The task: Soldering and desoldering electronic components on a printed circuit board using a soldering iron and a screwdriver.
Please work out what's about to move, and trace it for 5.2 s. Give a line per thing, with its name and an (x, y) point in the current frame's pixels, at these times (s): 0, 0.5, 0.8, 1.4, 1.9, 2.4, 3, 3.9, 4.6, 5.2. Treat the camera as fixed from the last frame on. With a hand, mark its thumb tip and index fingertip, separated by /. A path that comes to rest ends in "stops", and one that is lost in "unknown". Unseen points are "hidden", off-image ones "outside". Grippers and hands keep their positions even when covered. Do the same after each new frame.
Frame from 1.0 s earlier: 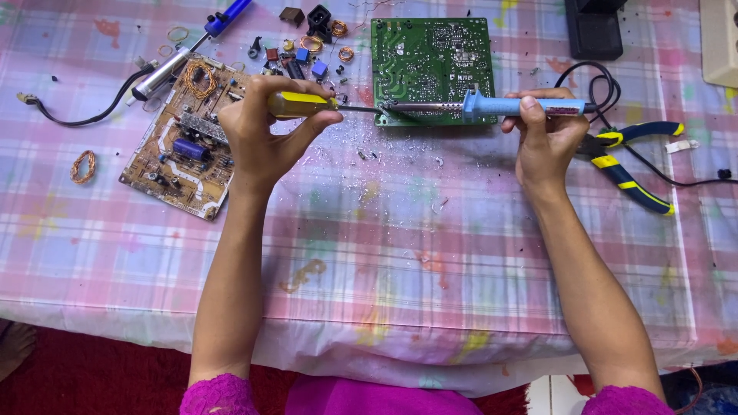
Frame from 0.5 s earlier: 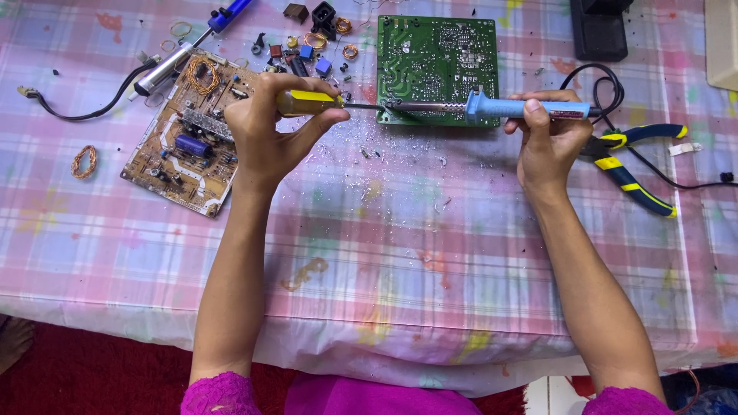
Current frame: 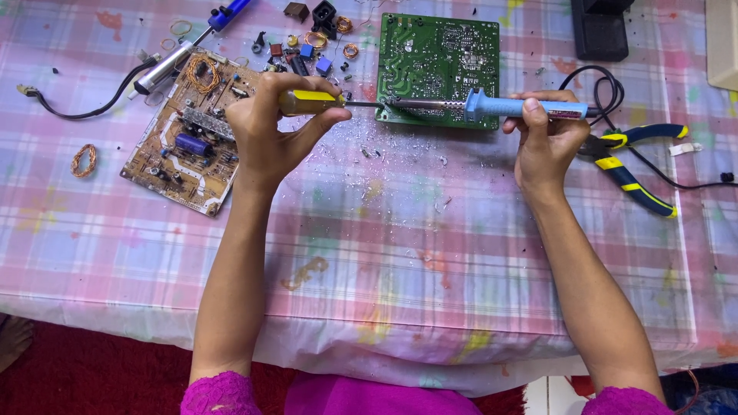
blue soldering iron: (498, 107) (493, 97) (494, 98) (493, 99) (490, 99) (487, 103) (486, 102) (487, 109) stops
yellow-handled screwdriver: (321, 101) (321, 100) (318, 100) (322, 100) (323, 98) (329, 105) stops
left hand: (349, 114)/(310, 87) (349, 115)/(312, 88) (345, 108)/(312, 92) (350, 113)/(314, 86) (351, 109)/(317, 87) (356, 118)/(326, 92) (359, 119)/(327, 94) (356, 114)/(329, 100) stops
right hand: (530, 98)/(529, 100) (528, 81)/(528, 94) (531, 80)/(525, 92) (528, 86)/(526, 96) (525, 87)/(525, 99) (522, 91)/(523, 101) (521, 95)/(522, 99) (518, 102)/(514, 107) (515, 108)/(515, 112) (519, 110)/(519, 112)

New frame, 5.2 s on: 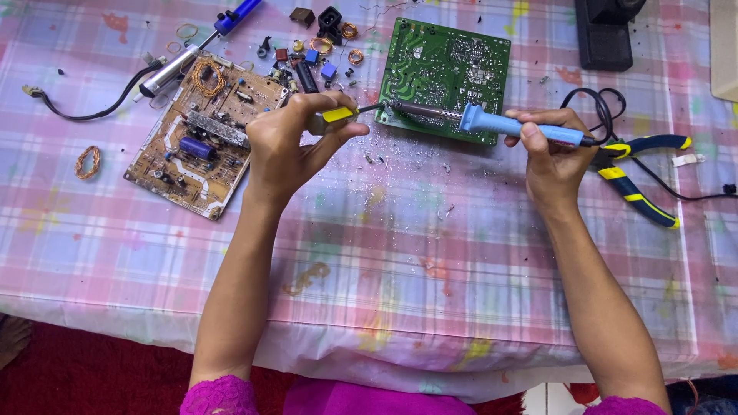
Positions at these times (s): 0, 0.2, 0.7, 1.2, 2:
blue soldering iron: (491, 122) (491, 122) (491, 118) (485, 115) (479, 98)
right hand: (523, 120)/(524, 121) (525, 118)/(523, 120) (528, 113)/(526, 116) (517, 104)/(516, 111) (515, 77)/(518, 90)

